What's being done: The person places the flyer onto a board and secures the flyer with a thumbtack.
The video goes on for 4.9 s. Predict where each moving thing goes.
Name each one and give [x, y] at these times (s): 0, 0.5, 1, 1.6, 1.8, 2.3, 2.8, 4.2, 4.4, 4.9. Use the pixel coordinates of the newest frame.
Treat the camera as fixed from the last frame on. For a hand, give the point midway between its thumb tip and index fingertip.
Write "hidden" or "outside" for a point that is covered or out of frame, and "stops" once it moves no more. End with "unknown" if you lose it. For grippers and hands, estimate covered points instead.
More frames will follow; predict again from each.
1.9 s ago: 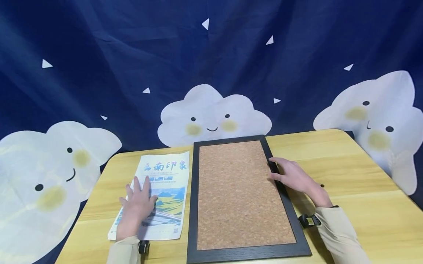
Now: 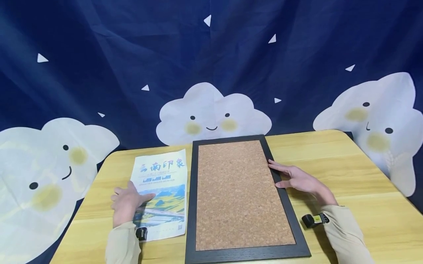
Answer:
colorful printed flyer: [155, 192] [155, 192] [156, 193] [154, 179] [157, 172] [154, 158] [177, 155] [233, 176] [235, 180] [237, 188]
left hand: [139, 191] [137, 190] [136, 187] [121, 164] [118, 158] [112, 152] [135, 152] [202, 165] [206, 169] [209, 180]

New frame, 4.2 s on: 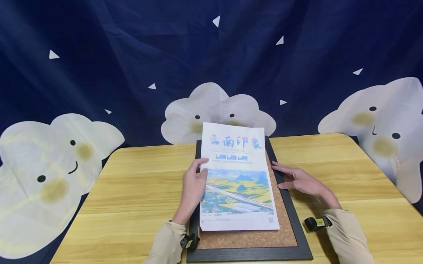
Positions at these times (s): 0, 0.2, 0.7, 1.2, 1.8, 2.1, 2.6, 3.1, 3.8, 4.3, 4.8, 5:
colorful printed flyer: [237, 176] [238, 181] [240, 189] [240, 188] [242, 192] stops
left hand: [206, 164] [210, 169] [212, 180] [211, 182] [213, 183] [213, 184] [212, 186] [214, 188] [215, 192] [215, 193] unknown

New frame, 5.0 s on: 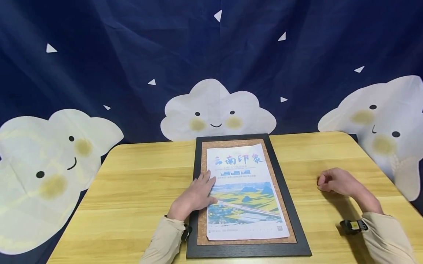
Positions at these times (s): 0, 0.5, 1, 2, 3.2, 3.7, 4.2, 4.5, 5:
small dark thumbtack: [319, 186] [302, 181] [291, 172] [269, 152] [251, 149] [240, 153] [237, 154] stops
right hand: [320, 189] [303, 183] [292, 174] [270, 153] [250, 150] [240, 154] [236, 156] stops

